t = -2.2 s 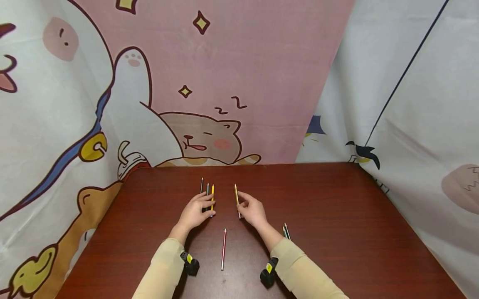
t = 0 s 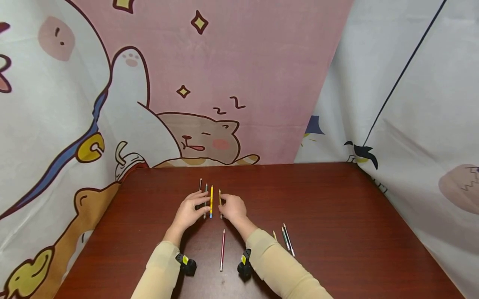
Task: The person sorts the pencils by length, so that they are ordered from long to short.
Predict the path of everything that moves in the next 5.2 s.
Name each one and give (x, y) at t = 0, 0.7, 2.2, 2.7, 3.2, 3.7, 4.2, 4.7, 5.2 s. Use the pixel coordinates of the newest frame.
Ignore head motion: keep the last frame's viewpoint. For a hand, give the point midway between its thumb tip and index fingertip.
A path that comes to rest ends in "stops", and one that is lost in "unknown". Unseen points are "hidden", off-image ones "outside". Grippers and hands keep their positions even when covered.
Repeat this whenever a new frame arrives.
left hand: (215, 203) (211, 202) (210, 206) (215, 213) (221, 222) (224, 228) (228, 236) stops
right hand: (224, 202) (222, 202) (226, 202) (244, 202) (271, 213) (287, 217) (294, 225) (293, 233) (293, 234)

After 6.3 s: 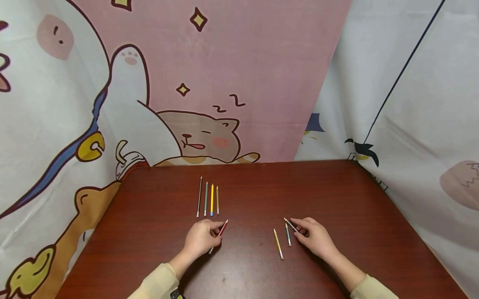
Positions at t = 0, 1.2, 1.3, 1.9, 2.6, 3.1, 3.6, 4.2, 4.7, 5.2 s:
red pencil: (219, 235) (219, 232) (219, 232) (222, 223) (225, 201) stops
short black pencil: (293, 227) (295, 220) (296, 219) (294, 215) (282, 213) (277, 212) (276, 212) (273, 213) stops
left hand: (226, 232) (226, 229) (226, 228) (228, 217) (230, 200) stops
right hand: (299, 227) (301, 222) (301, 221) (298, 213) (286, 210) (283, 209) (282, 209) stops

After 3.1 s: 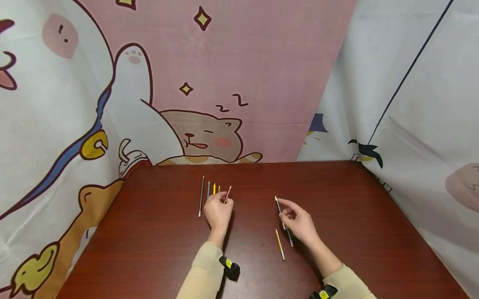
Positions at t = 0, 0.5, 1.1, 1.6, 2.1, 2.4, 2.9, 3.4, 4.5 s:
short black pencil: (281, 213) (280, 213) (278, 214) (278, 214) (276, 213) (275, 213) (270, 212) (258, 210) (245, 206)
left hand: (232, 197) (232, 197) (231, 199) (230, 199) (231, 199) (232, 199) (228, 198) (222, 197) (232, 211)
right hand: (285, 210) (285, 210) (284, 210) (283, 211) (281, 210) (280, 209) (274, 209) (263, 206) (250, 201)

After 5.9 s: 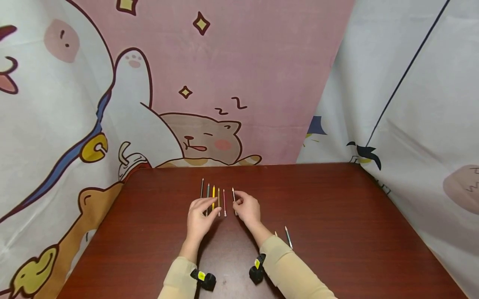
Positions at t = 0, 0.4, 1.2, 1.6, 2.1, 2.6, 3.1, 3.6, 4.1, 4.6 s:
left hand: (224, 204) (222, 204) (224, 205) (226, 206) (228, 208) (230, 211) (239, 220) (250, 224) (262, 228) (275, 234)
right hand: (240, 198) (237, 201) (235, 201) (235, 202) (237, 202) (243, 205) (262, 207) (280, 213) (292, 219) (298, 226)

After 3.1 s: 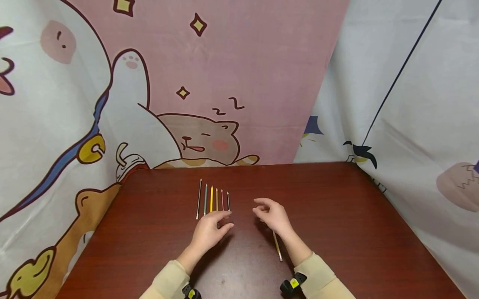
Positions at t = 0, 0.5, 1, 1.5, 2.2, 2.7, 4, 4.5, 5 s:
short yellow pencil: (277, 246) (277, 246) (277, 246) (277, 246) (277, 242) (278, 243) (271, 233) stops
left hand: (237, 220) (248, 224) (260, 227) (273, 233) (281, 237) (283, 239) (277, 236) (274, 235) (273, 237)
right hand: (260, 206) (277, 212) (289, 218) (295, 224) (292, 230) (291, 232) (294, 230) stops

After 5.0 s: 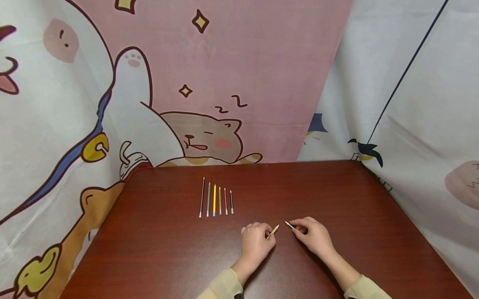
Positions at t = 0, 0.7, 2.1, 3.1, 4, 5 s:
short yellow pencil: (272, 233) (263, 223) (244, 204) (236, 201) stops
short teal pencil: (291, 227) (292, 226) (289, 218) (272, 206) (267, 203) (264, 204)
left hand: (276, 236) (268, 226) (250, 205) (241, 204) (241, 202) (232, 200)
right hand: (298, 228) (298, 228) (295, 222) (278, 209) (273, 206) (270, 206)

